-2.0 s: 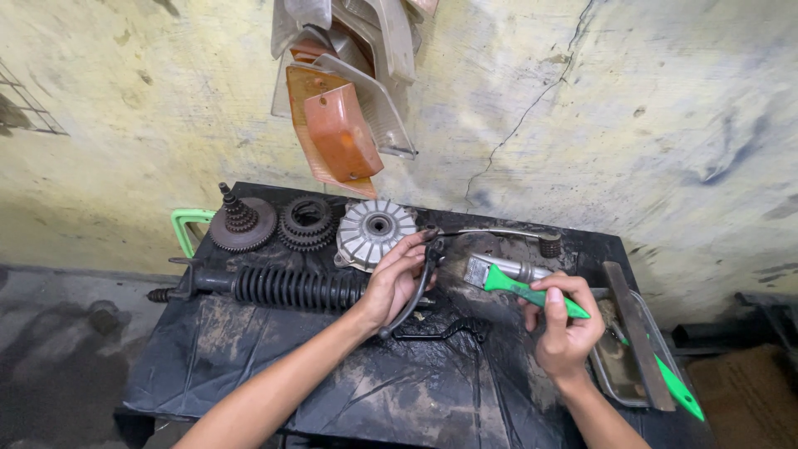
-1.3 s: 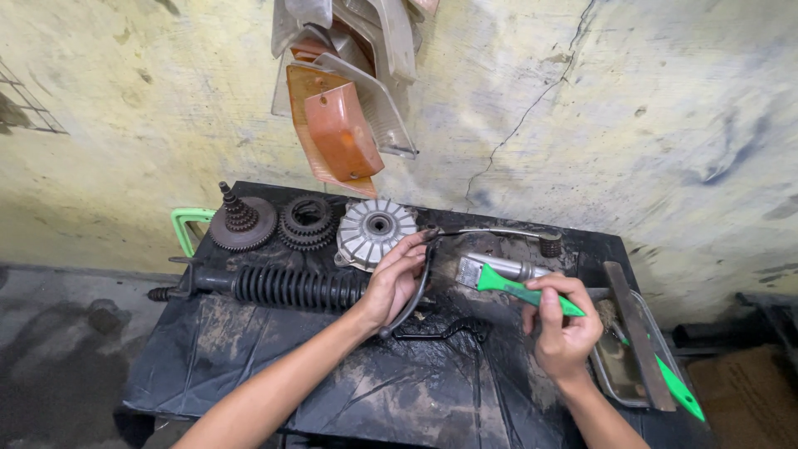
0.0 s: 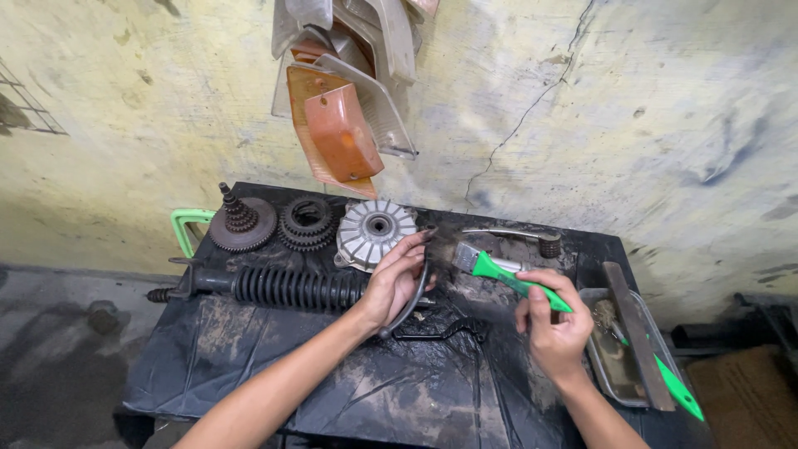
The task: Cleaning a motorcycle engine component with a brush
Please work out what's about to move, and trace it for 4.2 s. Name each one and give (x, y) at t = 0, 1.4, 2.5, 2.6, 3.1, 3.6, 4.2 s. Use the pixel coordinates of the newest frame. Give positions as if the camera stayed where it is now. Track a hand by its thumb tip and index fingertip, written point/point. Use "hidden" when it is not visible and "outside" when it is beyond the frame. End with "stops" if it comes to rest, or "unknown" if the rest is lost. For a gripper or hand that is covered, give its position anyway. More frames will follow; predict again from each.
green-handled paintbrush: (501, 273) (514, 276) (503, 269) (503, 269) (505, 273) (493, 293) (504, 282)
right hand: (535, 287)/(522, 281) (556, 285)/(544, 287) (536, 284)/(525, 276) (539, 284)/(526, 280) (545, 282)/(530, 282) (534, 287)/(517, 293) (545, 277)/(532, 282)

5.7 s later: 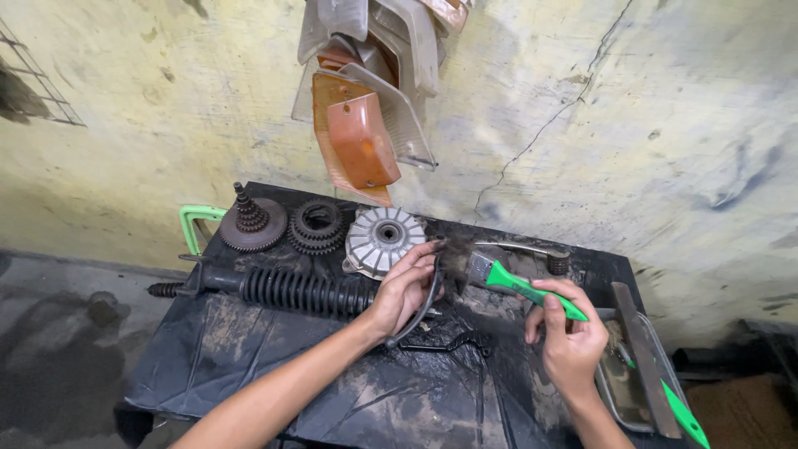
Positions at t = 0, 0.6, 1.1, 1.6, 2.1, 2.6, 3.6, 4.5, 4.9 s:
green-handled paintbrush: (514, 283) (527, 282) (533, 271) (525, 271) (524, 269) (530, 275) (473, 310) (483, 302) (515, 278)
right hand: (552, 295)/(537, 290) (569, 287)/(552, 288) (563, 261)/(548, 261) (561, 263)/(545, 262) (560, 260)/(547, 260) (566, 263)/(552, 264) (507, 290)/(490, 291) (515, 283)/(501, 287) (550, 267)/(536, 266)

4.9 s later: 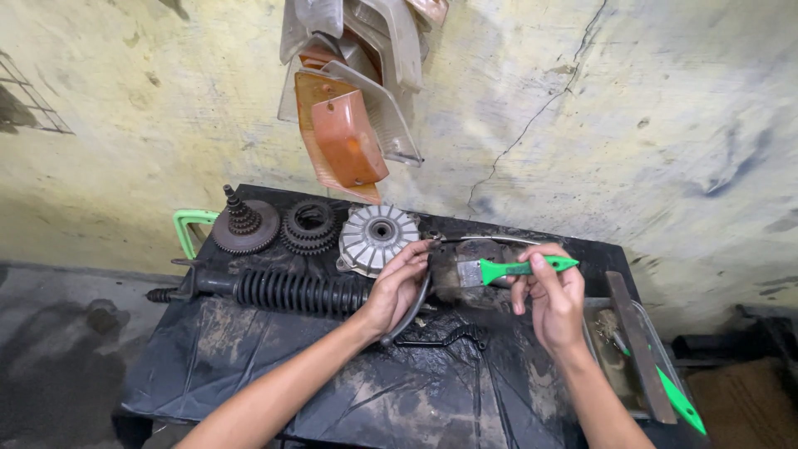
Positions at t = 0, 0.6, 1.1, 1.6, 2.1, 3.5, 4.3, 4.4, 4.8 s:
green-handled paintbrush: (505, 269) (497, 268) (485, 277) (506, 262) (517, 269) (503, 263) (518, 273) (499, 289) (501, 282)
right hand: (539, 256)/(525, 256) (532, 258)/(518, 258) (520, 262)/(506, 264) (539, 253)/(527, 253) (549, 253)/(537, 257) (534, 256)/(524, 255) (551, 254)/(539, 259) (528, 264)/(517, 271) (532, 260)/(520, 268)

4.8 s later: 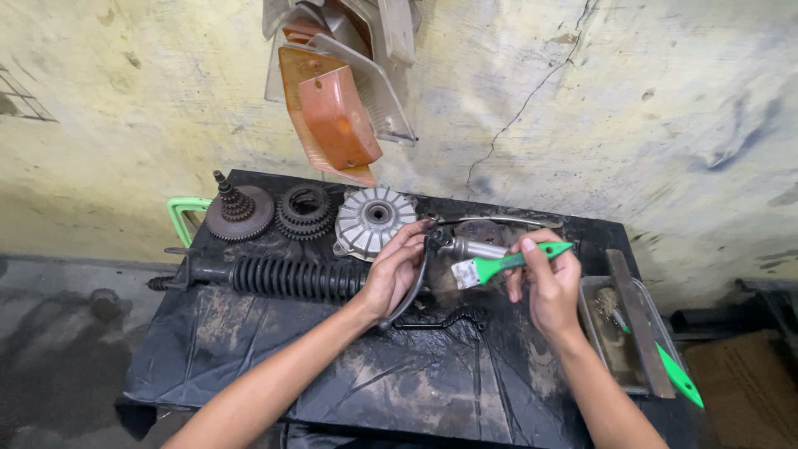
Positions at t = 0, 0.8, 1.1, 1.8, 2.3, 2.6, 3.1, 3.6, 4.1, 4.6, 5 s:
green-handled paintbrush: (499, 264) (504, 258) (457, 297) (478, 272) (515, 237) (486, 252) (490, 253) (508, 243) (502, 253) (491, 259) (501, 242)
right hand: (531, 241)/(519, 250) (539, 238)/(524, 243) (480, 271)/(470, 273) (511, 250)/(496, 254) (555, 228)/(539, 227) (521, 240)/(507, 240) (527, 241)/(511, 241) (542, 240)/(527, 238) (542, 243)/(523, 241) (527, 249)/(511, 248) (534, 242)/(521, 237)

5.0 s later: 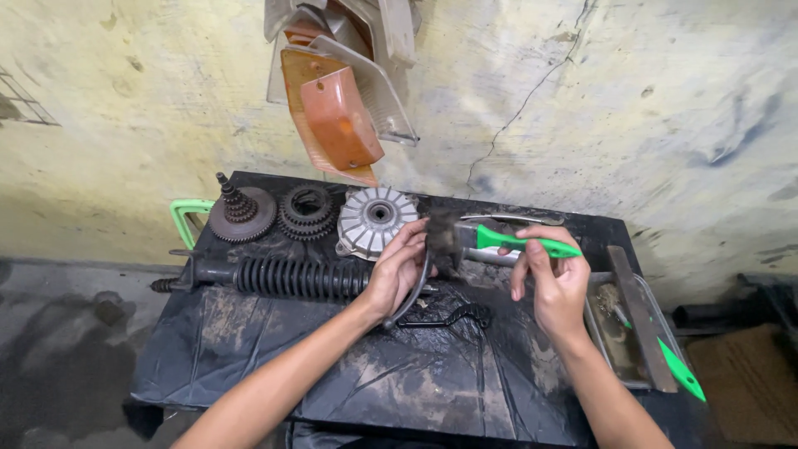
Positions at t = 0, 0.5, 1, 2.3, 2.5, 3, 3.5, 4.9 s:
green-handled paintbrush: (503, 241) (515, 243) (513, 256) (490, 288) (491, 290) (483, 311) (482, 300) (483, 301)
right hand: (536, 241)/(523, 236) (552, 238)/(536, 236) (535, 262)/(528, 253) (504, 310)/(497, 295) (508, 313)/(499, 298) (509, 326)/(491, 316) stops

